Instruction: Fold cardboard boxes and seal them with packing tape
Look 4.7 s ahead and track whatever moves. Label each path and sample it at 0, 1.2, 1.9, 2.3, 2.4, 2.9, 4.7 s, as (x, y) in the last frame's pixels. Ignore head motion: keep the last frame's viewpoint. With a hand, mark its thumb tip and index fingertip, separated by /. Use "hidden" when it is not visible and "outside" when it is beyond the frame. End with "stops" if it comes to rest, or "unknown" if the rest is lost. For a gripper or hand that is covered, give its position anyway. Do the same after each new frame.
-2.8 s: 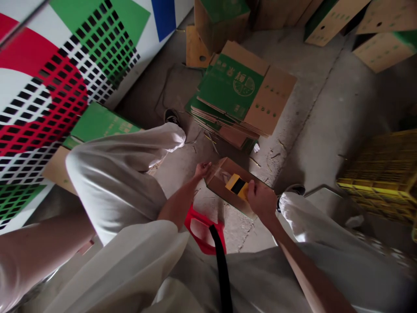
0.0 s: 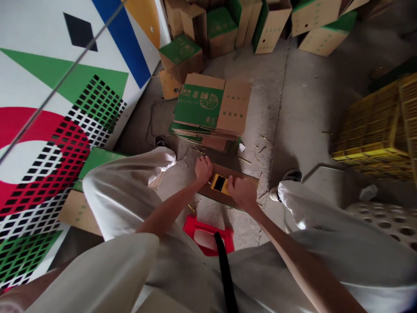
yellow tape dispenser: (222, 183) (231, 188) (230, 188) (239, 193) (243, 195) (276, 209) (291, 184)
small folded cardboard box: (227, 187) (229, 188) (233, 190) (234, 190) (234, 189) (234, 189) (236, 193)
left hand: (206, 157)/(206, 159) (211, 161)/(211, 157) (221, 165)/(219, 167) stops
right hand: (231, 176)/(236, 186) (236, 184)/(246, 191) (230, 185)/(242, 191) unknown

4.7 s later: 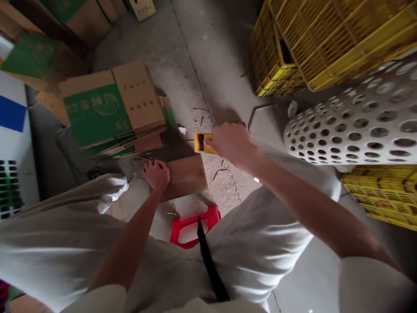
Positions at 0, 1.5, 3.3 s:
yellow tape dispenser: (207, 143) (215, 96) (215, 98)
left hand: (159, 162)/(161, 164) (188, 158)/(186, 159) (202, 178)/(205, 177)
right hand: (206, 139)/(215, 141) (230, 93)/(228, 87) (227, 100)/(224, 91)

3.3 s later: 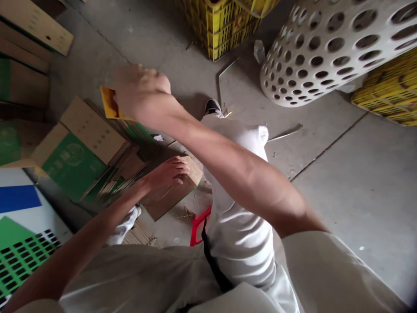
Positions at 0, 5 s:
right hand: (125, 99)/(125, 89) (123, 91)/(127, 86)

